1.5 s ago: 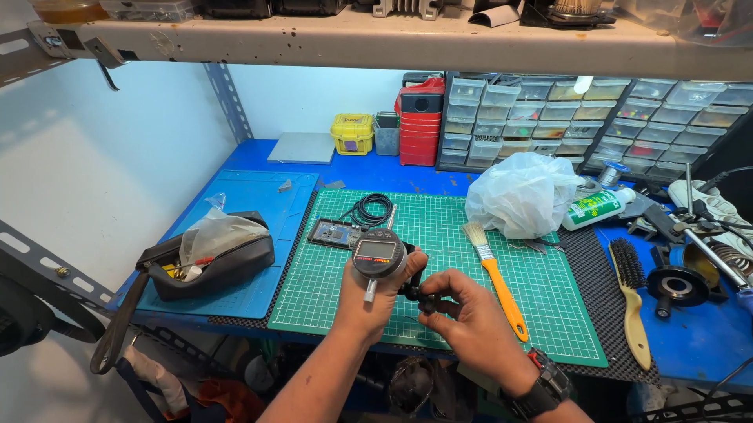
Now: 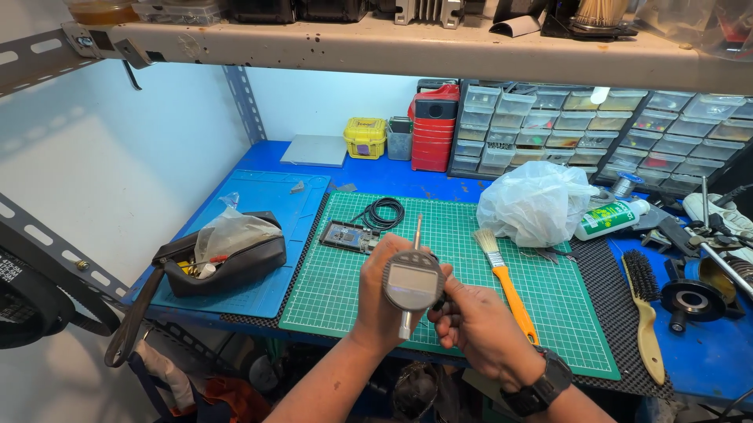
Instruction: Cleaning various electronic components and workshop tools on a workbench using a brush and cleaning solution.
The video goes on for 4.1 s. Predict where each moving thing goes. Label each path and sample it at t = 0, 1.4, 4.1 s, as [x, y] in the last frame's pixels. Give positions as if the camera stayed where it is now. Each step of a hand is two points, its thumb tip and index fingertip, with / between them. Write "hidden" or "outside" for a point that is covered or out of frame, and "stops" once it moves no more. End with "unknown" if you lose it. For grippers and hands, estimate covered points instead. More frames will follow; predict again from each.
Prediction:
digital dial indicator with black arm: [415, 282] [378, 243] [312, 129]
left hand: [447, 269]/[422, 263] [373, 280]/[360, 215] [298, 129]/[283, 109]
right hand: [450, 276]/[433, 306] [443, 242]/[431, 241] [484, 340]/[478, 316]

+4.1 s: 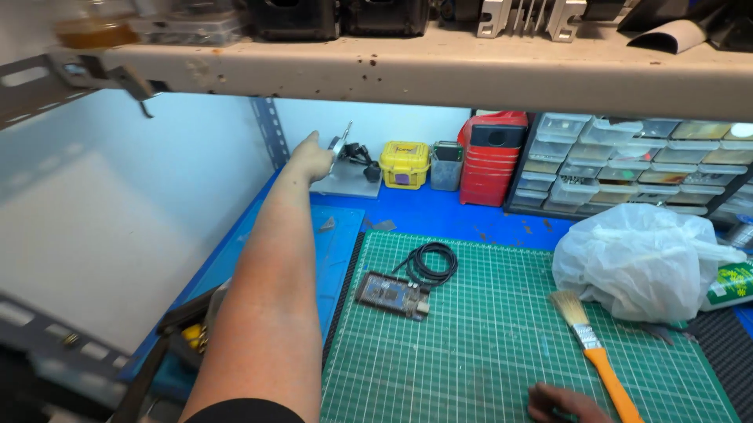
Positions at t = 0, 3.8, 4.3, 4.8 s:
blue Arduino circuit board: [393, 295] [397, 143] [400, 143] [393, 141]
right hand: [547, 412]/[538, 380] [404, 156]/[412, 129] [409, 155]/[407, 130] [402, 157]/[401, 121]

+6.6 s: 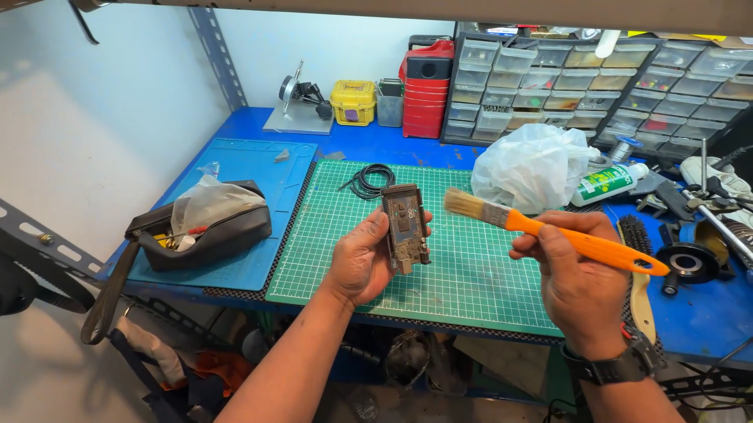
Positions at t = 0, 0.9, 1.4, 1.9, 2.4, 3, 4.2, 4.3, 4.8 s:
blue Arduino circuit board: [406, 227] [408, 226] [407, 226] [411, 232] [409, 232] [412, 237] [417, 248] [416, 247] [420, 253]
orange-handled paintbrush: [553, 235] [499, 258] [511, 271] [495, 262] [488, 284] [502, 252] [514, 269] [500, 277] [517, 273]
left hand: [381, 210]/[411, 197] [389, 219]/[410, 201] [385, 216]/[413, 202] [389, 221]/[416, 210] [385, 217]/[417, 210] [387, 218]/[423, 218] [403, 234]/[425, 218] [405, 236]/[423, 216] [410, 245]/[425, 213]
right hand: [549, 231]/[550, 217] [479, 245]/[474, 245] [478, 275]/[474, 268] [477, 263]/[475, 261] [463, 282]/[463, 268] [480, 257]/[474, 254] [487, 274]/[487, 257] [485, 278]/[487, 260] [489, 281]/[492, 261]

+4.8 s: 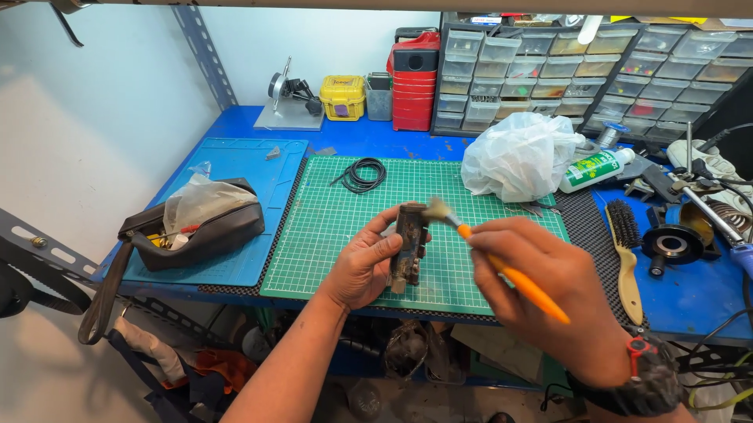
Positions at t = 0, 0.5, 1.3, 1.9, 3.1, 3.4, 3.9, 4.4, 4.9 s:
blue Arduino circuit board: [408, 246] [417, 247] [393, 252] [403, 248] [394, 229] [391, 246] [412, 266] [414, 262] [412, 256]
orange-handled paintbrush: [494, 258] [553, 249] [544, 232] [551, 201] [536, 249] [558, 292] [502, 297] [515, 310] [495, 331]
left hand: [398, 238]/[413, 207] [410, 262]/[419, 209] [390, 227]/[417, 250] [400, 226]/[420, 251] [383, 205]/[417, 218] [365, 225]/[407, 223] [388, 246]/[423, 244] [388, 247]/[427, 247] [385, 241]/[420, 241]
right hand: [471, 269]/[472, 249] [522, 249]/[518, 233] [541, 221]/[524, 217] [523, 210]/[508, 217] [525, 264]/[520, 244] [553, 298]/[546, 285] [486, 286]/[482, 267] [478, 299]/[474, 289] [464, 312]/[471, 299]

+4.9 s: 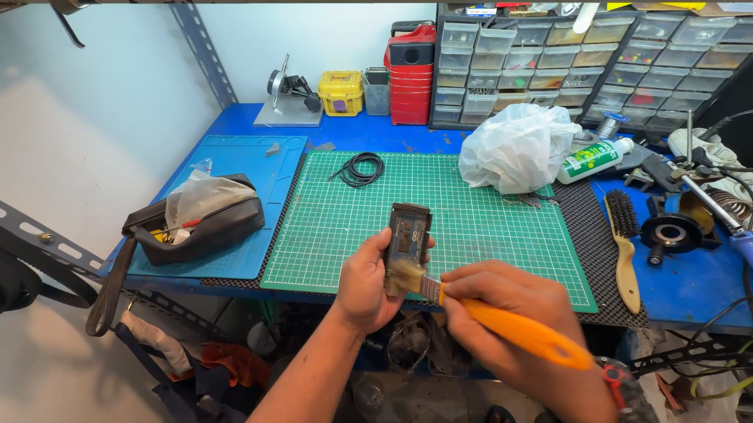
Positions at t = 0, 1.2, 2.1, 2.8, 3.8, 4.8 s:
blue Arduino circuit board: [407, 244] [400, 231] [413, 234] [420, 251] [416, 242] [410, 237]
orange-handled paintbrush: [485, 313] [532, 316] [491, 265] [538, 260] [497, 298] [553, 240]
left hand: [380, 230]/[415, 230] [376, 212]/[410, 211] [398, 226]/[429, 230] [395, 227]/[435, 229] [394, 229]/[429, 229] [410, 221]/[395, 199]
right hand: [454, 296]/[461, 283] [475, 304]/[473, 288] [464, 246]/[464, 239] [483, 261]/[476, 256] [473, 277]/[472, 267] [504, 239]/[499, 239]

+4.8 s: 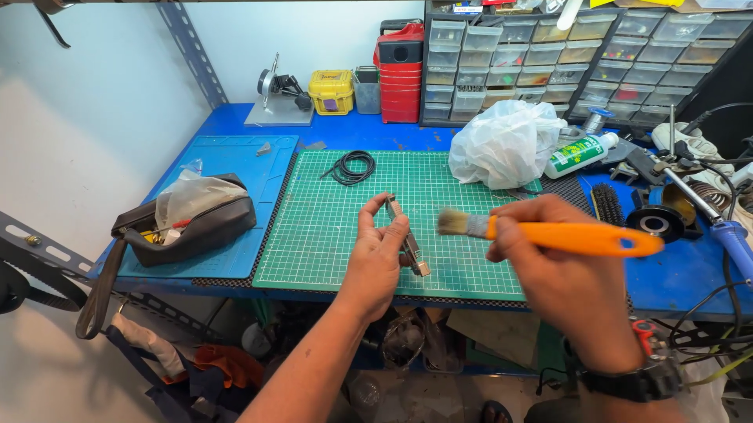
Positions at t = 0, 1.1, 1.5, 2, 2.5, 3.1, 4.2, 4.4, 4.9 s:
blue Arduino circuit board: [405, 234] [426, 226] [396, 219] [381, 226] [400, 239] [409, 238] [404, 243] [399, 235] [371, 228]
orange-handled paintbrush: [544, 234] [518, 269] [584, 252] [553, 248] [506, 265] [502, 269] [470, 300] [533, 244] [509, 267]
left hand: [404, 218]/[389, 197] [395, 226]/[408, 217] [359, 212]/[373, 202] [356, 207]/[377, 193] [378, 212]/[419, 209] [388, 214]/[422, 209] [382, 216]/[419, 214] [377, 209]/[410, 205] [349, 202]/[382, 203]
right hand: [496, 233]/[492, 234] [479, 268]/[469, 253] [558, 241]/[536, 230] [545, 243]/[527, 230] [474, 252]/[464, 258] [457, 268]/[455, 279] [450, 284]/[457, 285] [478, 248]/[474, 252] [486, 267]/[476, 269]

